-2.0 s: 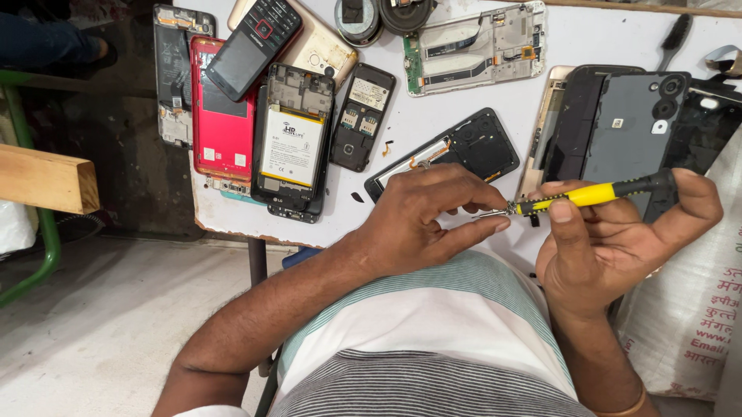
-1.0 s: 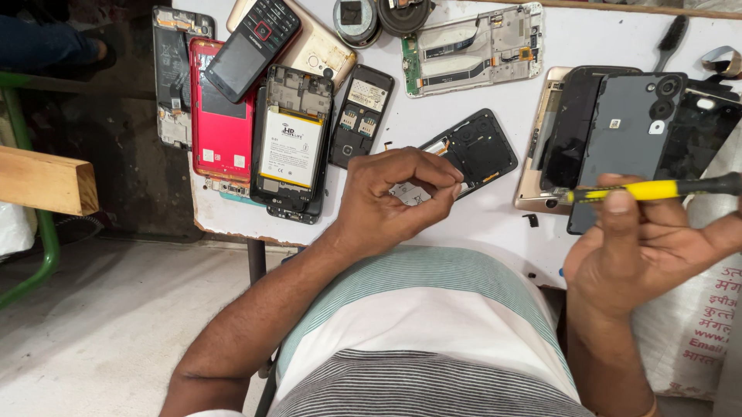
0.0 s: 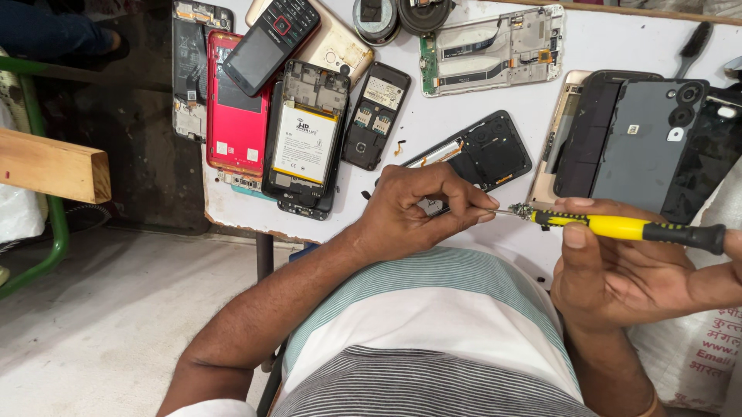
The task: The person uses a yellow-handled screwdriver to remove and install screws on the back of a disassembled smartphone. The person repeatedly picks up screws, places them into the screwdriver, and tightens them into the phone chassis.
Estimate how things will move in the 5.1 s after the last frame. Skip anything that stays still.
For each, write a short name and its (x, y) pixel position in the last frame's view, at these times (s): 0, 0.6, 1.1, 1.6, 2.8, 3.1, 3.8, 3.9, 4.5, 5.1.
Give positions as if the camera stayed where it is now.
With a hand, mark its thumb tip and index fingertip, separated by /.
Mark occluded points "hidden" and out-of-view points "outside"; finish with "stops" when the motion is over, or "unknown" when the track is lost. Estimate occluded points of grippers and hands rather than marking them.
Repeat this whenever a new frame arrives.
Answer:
yellow and black screwdriver: (612, 227) (616, 227) (614, 227) (598, 230) (571, 139) (569, 137) (552, 125) (552, 129) (547, 125) (539, 120)
left hand: (480, 215)/(455, 215) (481, 216)/(451, 219) (482, 217)/(450, 220) (480, 215)/(448, 218) (456, 200)/(447, 172) (457, 201)/(446, 173) (459, 199)/(447, 176) (459, 199)/(446, 176) (458, 200)/(443, 182) (456, 202)/(441, 184)
right hand: (577, 223)/(709, 233) (581, 223)/(713, 232) (579, 224)/(714, 230) (565, 223)/(693, 229) (547, 140)/(620, 138) (544, 143)/(618, 133) (526, 133)/(596, 114) (522, 130)/(604, 117) (518, 136)/(594, 112) (514, 138)/(577, 100)

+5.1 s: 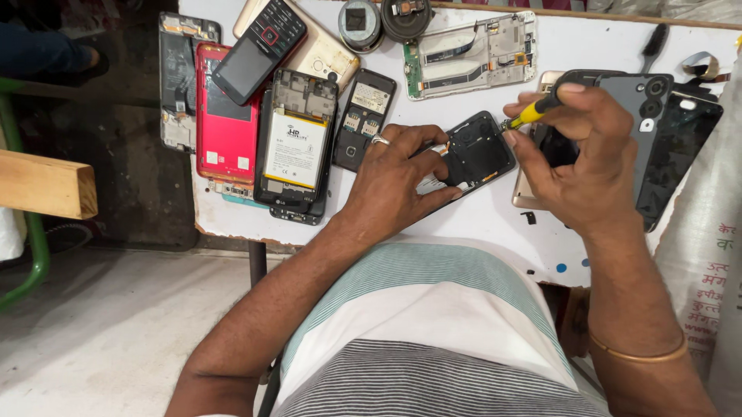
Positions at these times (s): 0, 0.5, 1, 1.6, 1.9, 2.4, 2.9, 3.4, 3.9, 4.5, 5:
yellow and black screwdriver: (532, 112) (540, 115) (707, 136) (689, 156) (653, 168) (588, 192) (559, 197) (556, 197) (563, 199) (612, 201) (612, 209)
black smartphone with exposed battery and copper strip: (450, 161) (448, 160) (443, 173) (442, 191) (464, 163) (465, 164) (465, 164) (465, 164) (465, 164) (467, 157) (458, 166)
left hand: (453, 197)/(438, 179) (452, 195)/(439, 177) (388, 234)/(406, 192) (381, 238)/(408, 193) (420, 236)/(422, 187) (452, 240)/(456, 202) (451, 238)/(453, 229) (449, 244)/(459, 229) (450, 237)/(462, 232) (447, 227)/(434, 155) (436, 227)/(447, 134)
right hand: (508, 131)/(570, 90) (516, 128)/(589, 89) (649, 161)/outside (641, 172)/outside (615, 182)/outside (559, 212)/(662, 195) (533, 206)/(626, 193) (534, 205)/(617, 187) (539, 206)/(625, 188) (579, 213)/(682, 200) (587, 217)/(696, 205)

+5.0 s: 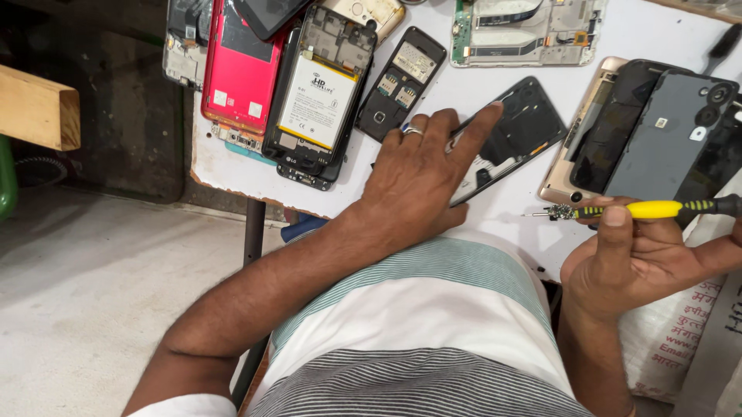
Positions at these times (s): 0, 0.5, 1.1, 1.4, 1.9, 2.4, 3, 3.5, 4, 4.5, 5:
yellow and black screwdriver: (647, 210) (694, 212) (693, 211) (698, 210) (569, 145) (520, 125) (606, 168) (608, 186) (514, 174) (488, 181) (474, 185)
black smartphone with exposed battery and copper strip: (493, 144) (483, 154) (485, 158) (483, 157) (469, 172) (464, 160) (465, 164) (477, 139) (488, 133) stops
left hand: (456, 207)/(493, 104) (421, 188)/(486, 105) (419, 183)/(497, 113) (425, 205)/(470, 111) (398, 212)/(390, 176) (394, 196)/(394, 150) (403, 161)/(427, 120) (433, 194)/(444, 121) (423, 206)/(416, 117) (427, 200)/(414, 124) (425, 198)/(410, 125)
right hand: (619, 214)/(738, 215) (654, 219)/(739, 220) (654, 214)/(727, 218) (657, 211)/(652, 220) (537, 161)/(586, 148) (489, 128)/(506, 121) (567, 176)/(657, 166) (573, 190)/(681, 183) (494, 163)/(564, 167) (468, 172)/(527, 183) (458, 177)/(513, 186)

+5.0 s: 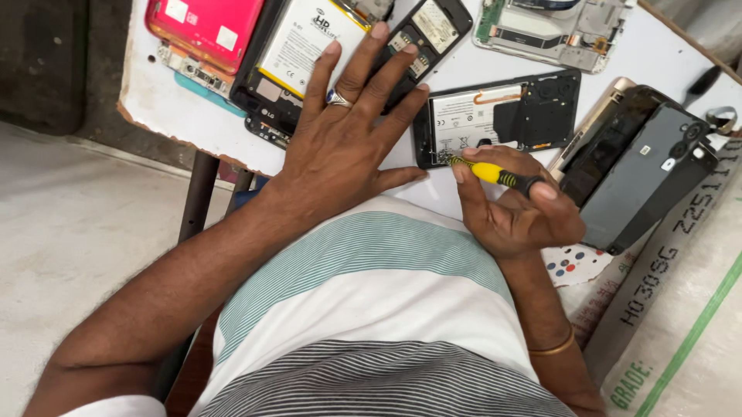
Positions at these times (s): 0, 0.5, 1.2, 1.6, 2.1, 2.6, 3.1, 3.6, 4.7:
yellow and black screwdriver: (488, 173) (508, 167) (495, 173) (486, 178) (494, 160) (486, 161) (487, 161) (588, 148) (578, 159)
left hand: (418, 180)/(420, 94) (420, 182)/(422, 94) (420, 183)/(420, 95) (417, 183)/(420, 95) (418, 181)/(420, 94) (426, 180)/(428, 95) (421, 183)/(423, 96) (413, 178)/(427, 129) (423, 163)/(428, 118)
right hand: (464, 162)/(540, 179) (486, 151)/(568, 171) (468, 162)/(543, 182) (462, 164)/(532, 187) (460, 155)/(546, 152) (454, 164)/(527, 166) (450, 157)/(528, 162) (559, 158)/(663, 155) (558, 162)/(632, 147)

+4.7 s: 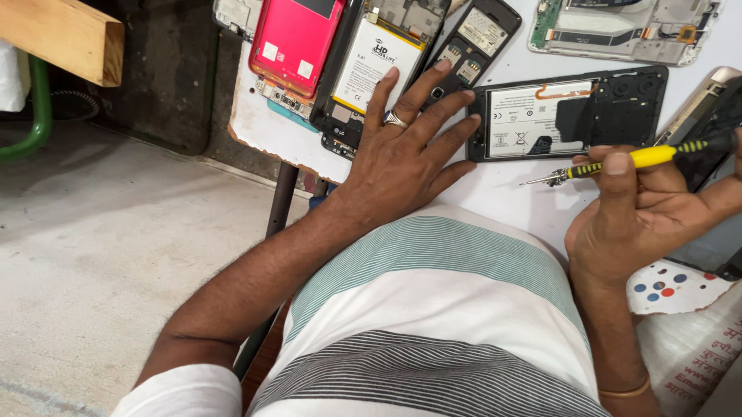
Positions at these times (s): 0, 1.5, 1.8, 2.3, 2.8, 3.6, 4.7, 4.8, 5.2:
yellow and black screwdriver: (645, 158) (576, 167) (570, 177) (597, 162) (669, 114) (648, 156) (623, 171) stops
left hand: (469, 166)/(472, 123) (402, 62)/(460, 38) (434, 52)/(515, 57) (469, 89)/(491, 75) (440, 95)/(443, 99) (522, 195)/(524, 179) (520, 196)/(522, 174) (521, 198)/(522, 173) (521, 203)/(519, 179)
right hand: (619, 162)/(713, 143) (552, 164)/(579, 150) (514, 185)/(551, 157) (558, 159)/(577, 143) (667, 98)/(673, 80) (639, 165)/outside (619, 174)/(631, 172) (619, 175)/(633, 170) (624, 177)/(628, 178)

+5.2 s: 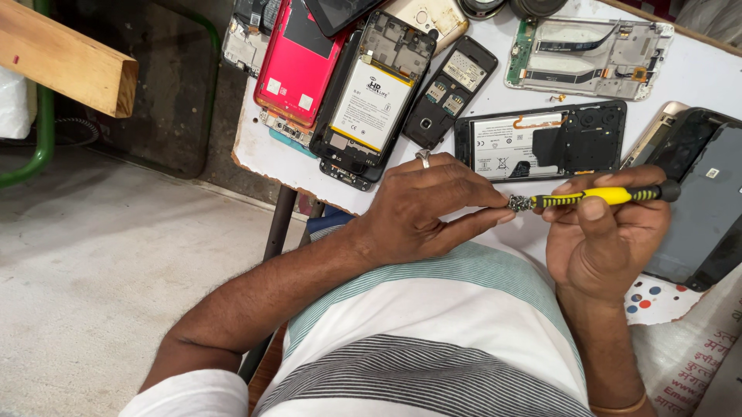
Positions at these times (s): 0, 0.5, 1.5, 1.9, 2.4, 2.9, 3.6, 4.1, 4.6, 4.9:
yellow and black screwdriver: (595, 197) (588, 200) (586, 204) (589, 208) (588, 216) (585, 203) (582, 215) (579, 217) (579, 207) (583, 201)
right hand: (595, 199)/(601, 199) (596, 200)/(598, 206) (577, 214)/(604, 205) (575, 219)/(609, 207) (570, 223)/(608, 210) (577, 209)/(605, 195) (569, 223)/(607, 211) (568, 227)/(604, 217) (572, 214)/(604, 200) (573, 205)/(598, 200)

